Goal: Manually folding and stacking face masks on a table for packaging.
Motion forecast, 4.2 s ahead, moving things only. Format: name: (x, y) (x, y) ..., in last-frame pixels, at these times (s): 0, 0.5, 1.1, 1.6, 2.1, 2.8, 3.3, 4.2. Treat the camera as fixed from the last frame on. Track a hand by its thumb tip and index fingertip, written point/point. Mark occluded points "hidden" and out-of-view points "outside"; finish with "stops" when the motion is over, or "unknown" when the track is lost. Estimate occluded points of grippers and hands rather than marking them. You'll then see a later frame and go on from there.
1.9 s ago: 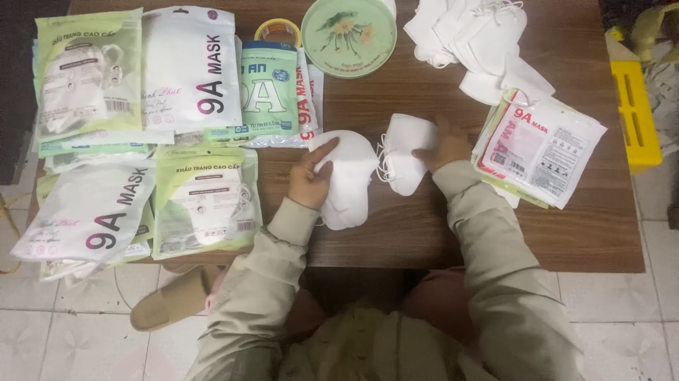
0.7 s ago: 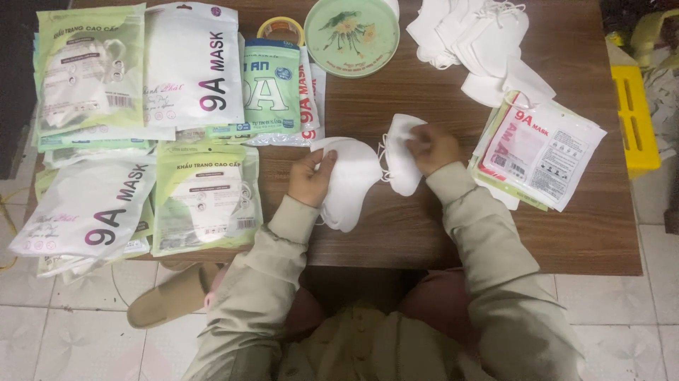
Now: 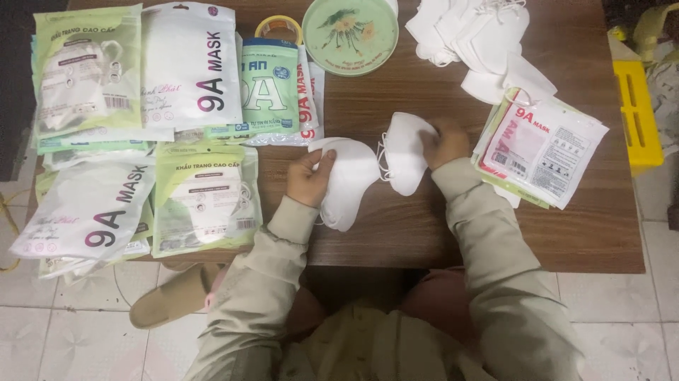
white folded face mask: (407, 151) (366, 176) (351, 178) (352, 179) (353, 181) hidden hidden hidden
white folded face mask: hidden hidden (401, 150) (406, 147) (408, 148) (362, 177) (350, 177) (351, 178)
right hand: (421, 128)/(428, 120) (379, 148)/(383, 140) (406, 132)/(410, 126) (412, 145)/(436, 121) (425, 136)/(436, 128) (373, 152)/(381, 145) (391, 138)/(395, 133) (423, 122)/(428, 111)

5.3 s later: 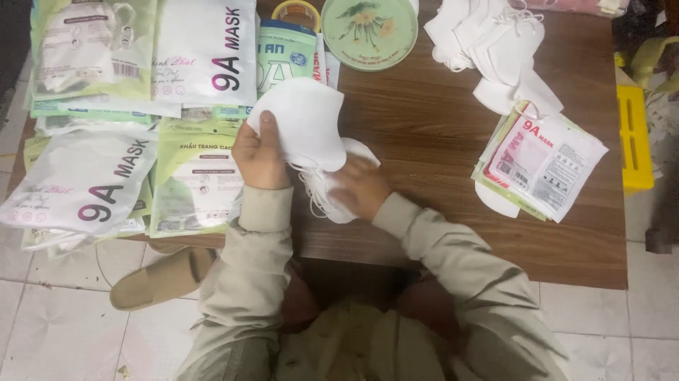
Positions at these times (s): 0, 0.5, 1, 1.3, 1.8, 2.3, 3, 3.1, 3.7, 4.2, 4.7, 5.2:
stack of white face masks: (342, 185) (323, 193) (328, 175) (381, 147) (453, 133) stops
white folded face mask: (302, 122) (301, 139) (284, 141) (297, 149) (363, 167) (357, 155) (354, 170) (357, 169) (365, 157) (365, 159) (362, 160) (355, 166)
white folded face mask: hidden hidden hidden hidden (426, 132) (427, 142) (375, 173) (375, 175) (362, 158) (362, 159) (361, 160) hidden
white folded face mask: hidden hidden hidden hidden hidden hidden hidden hidden (427, 134) (429, 137) (429, 141) (389, 163)
left hand: (265, 111)/(268, 104) (277, 119)/(286, 110) (268, 119)/(277, 110) (285, 124)/(298, 120) (331, 135)/(341, 134) (340, 127)/(346, 125) (361, 138)/(369, 138) (363, 139)/(371, 140) (344, 129)/(354, 130) stops
right hand: (328, 190)/(324, 170) (351, 198)/(347, 172) (334, 189)/(329, 165) (393, 146)/(403, 122) (427, 135)/(452, 113) (446, 118)/(455, 112) (386, 147)/(391, 144) (385, 148)/(390, 145) (431, 139)/(455, 116) (430, 142)/(454, 124) (443, 140)/(456, 126) (390, 144)/(401, 136)

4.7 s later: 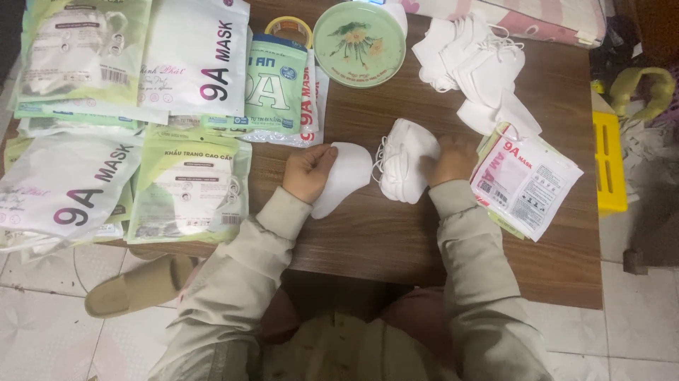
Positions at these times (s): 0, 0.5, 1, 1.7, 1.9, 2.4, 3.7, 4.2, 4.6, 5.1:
white folded face mask: (341, 178) (333, 183) (343, 184) (341, 170) (340, 159) (338, 169) (345, 176) (339, 169) (344, 189) (341, 184)
white folded face mask: (414, 159) (372, 180) (355, 180) (344, 169) (342, 158) hidden hidden hidden hidden hidden
white folded face mask: hidden hidden hidden (409, 156) (408, 156) (385, 171) (350, 174) (341, 168) hidden hidden
white folded face mask: hidden hidden hidden hidden hidden hidden (410, 157) (391, 168) (358, 189) hidden
left hand: (331, 147)/(338, 147) (333, 146)/(339, 145) (337, 147)/(344, 147) (332, 146)/(336, 143) (330, 144)/(334, 142) (329, 145)/(331, 143) (336, 147)/(340, 145) (327, 140)/(330, 138) (346, 153)/(348, 150) (328, 174)/(335, 165)
right hand: (427, 158)/(440, 145) (373, 161)/(385, 153) (370, 158)/(376, 153) (422, 152)/(443, 132) (435, 139)/(438, 136) (410, 140)/(411, 135) (414, 160)/(441, 130) (413, 142)/(416, 133) (374, 158)/(376, 153) (386, 57)/(384, 24)

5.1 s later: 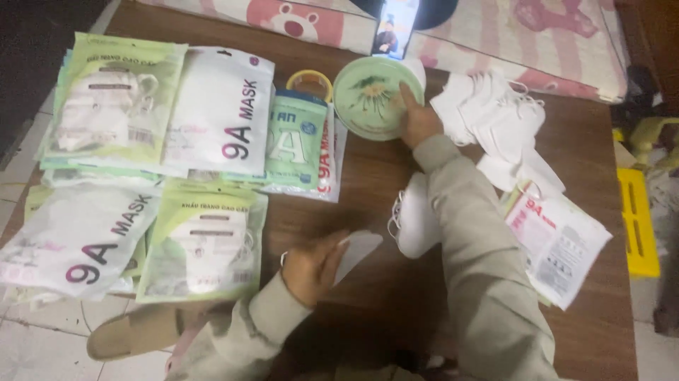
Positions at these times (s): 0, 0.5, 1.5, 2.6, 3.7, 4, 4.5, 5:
white folded face mask: (355, 254) (330, 223) (342, 253) (360, 255) (348, 234) (349, 245) (347, 236) (350, 247)
left hand: (342, 243)/(350, 233) (317, 227)/(319, 211) (332, 239)/(339, 228) (350, 234)/(359, 221) (334, 207)/(334, 206) (348, 216)/(332, 235) (338, 214)/(347, 215) (338, 220)/(345, 228)
right hand: (403, 116)/(402, 85) (393, 37)/outside (395, 161)/(392, 146) (425, 212)/(452, 186) (386, 178)/(386, 158) (413, 105)/(403, 76) (416, 63)/(396, 36) (416, 123)/(417, 110)

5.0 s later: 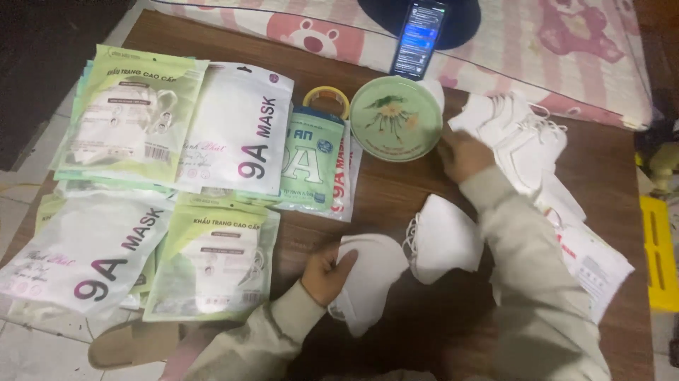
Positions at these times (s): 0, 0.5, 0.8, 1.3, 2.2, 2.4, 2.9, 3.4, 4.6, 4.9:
white folded face mask: (367, 279) (368, 294) (366, 285) (363, 280) (362, 279) (366, 279) (370, 268) (377, 275) (375, 278) (374, 291)
white folded face mask: hidden hidden hidden hidden hidden hidden (443, 237) (456, 250) (443, 282) (404, 289)
left hand: (355, 250)/(362, 258) (354, 258)/(361, 258) (345, 256)/(354, 268) (344, 253)/(344, 270) (344, 252)/(342, 271) (348, 253)/(359, 259) (358, 242)/(361, 241) (367, 245)/(369, 245) (366, 237)/(372, 234) (382, 252)/(390, 251)
right hand: (437, 149)/(438, 135) (446, 169)/(435, 136) (435, 124)/(427, 87) (432, 112)/(415, 78) (436, 110)/(427, 84) (444, 143)/(442, 132) (441, 243)/(469, 210) (476, 260)/(491, 242) (470, 249)/(469, 243) (434, 259)/(431, 254)

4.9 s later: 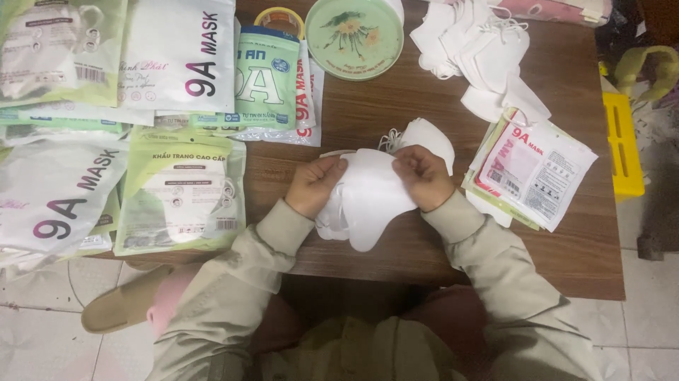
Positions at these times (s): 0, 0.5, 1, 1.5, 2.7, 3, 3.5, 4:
white folded face mask: (371, 195) (356, 189) (352, 191) (350, 191) hidden hidden hidden hidden
white folded face mask: hidden hidden (418, 158) (417, 154) (351, 191) (354, 194) (349, 190) hidden
white folded face mask: hidden hidden hidden hidden hidden (418, 155) (424, 146) (366, 200)
left hand: (344, 159)/(353, 160) (344, 163)/(352, 162) (331, 155)/(341, 156) (332, 156)/(340, 157) (329, 155)/(339, 154) (329, 157)/(336, 156) (326, 156)/(332, 155) (340, 162)/(347, 159)
right hand: (397, 162)/(394, 158) (397, 158)/(395, 156) (424, 155)/(445, 134) (433, 143)/(441, 142) (387, 177)/(387, 162) (428, 154)/(452, 130) (437, 130)/(444, 126) (371, 175)/(378, 170)

